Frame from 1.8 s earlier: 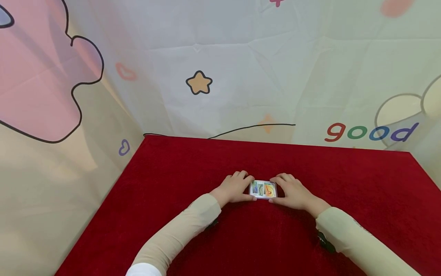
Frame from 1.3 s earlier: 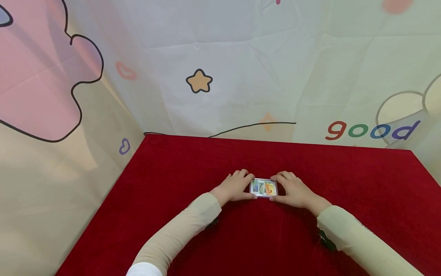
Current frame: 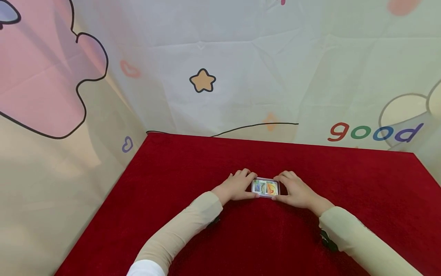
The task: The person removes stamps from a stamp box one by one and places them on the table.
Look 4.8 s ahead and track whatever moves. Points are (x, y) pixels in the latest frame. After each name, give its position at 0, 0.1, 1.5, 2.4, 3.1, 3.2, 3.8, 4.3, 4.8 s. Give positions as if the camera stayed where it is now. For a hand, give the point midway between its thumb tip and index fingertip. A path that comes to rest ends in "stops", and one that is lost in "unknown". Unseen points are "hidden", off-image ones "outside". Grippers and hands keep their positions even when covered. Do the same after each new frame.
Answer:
clear plastic box lid: (266, 186) (266, 186) (269, 188) (274, 188) (286, 189) (287, 189) (293, 189) (296, 190) (300, 192)
right hand: (272, 185) (272, 185) (274, 186) (280, 185) (291, 187) (291, 187) (297, 187) (300, 188) (304, 189)

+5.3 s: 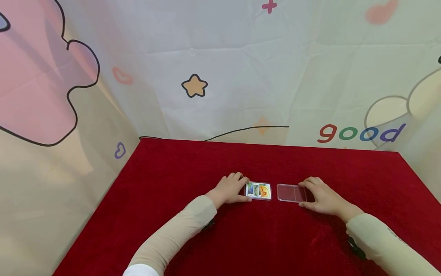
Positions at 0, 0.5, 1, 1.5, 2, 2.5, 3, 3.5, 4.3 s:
right hand: (296, 191) (296, 191) (296, 190) (296, 189) (293, 183) (285, 181) (276, 181) (271, 183) (266, 186)

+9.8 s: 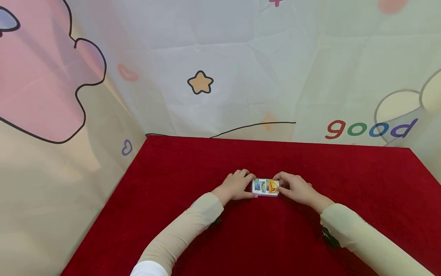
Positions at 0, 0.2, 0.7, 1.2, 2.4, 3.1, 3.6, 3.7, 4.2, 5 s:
orange and yellow stamp: (274, 187) (274, 187) (274, 185) (272, 191) (261, 211) stops
right hand: (274, 182) (274, 182) (275, 181) (273, 185) (261, 203) (262, 206) (263, 208) (263, 208) (263, 208) (263, 203)

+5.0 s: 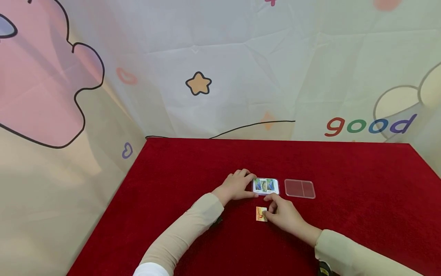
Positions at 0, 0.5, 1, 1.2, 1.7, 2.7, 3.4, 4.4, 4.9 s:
right hand: (264, 203) (265, 202) (267, 198) (268, 196) (269, 190) (270, 183) stops

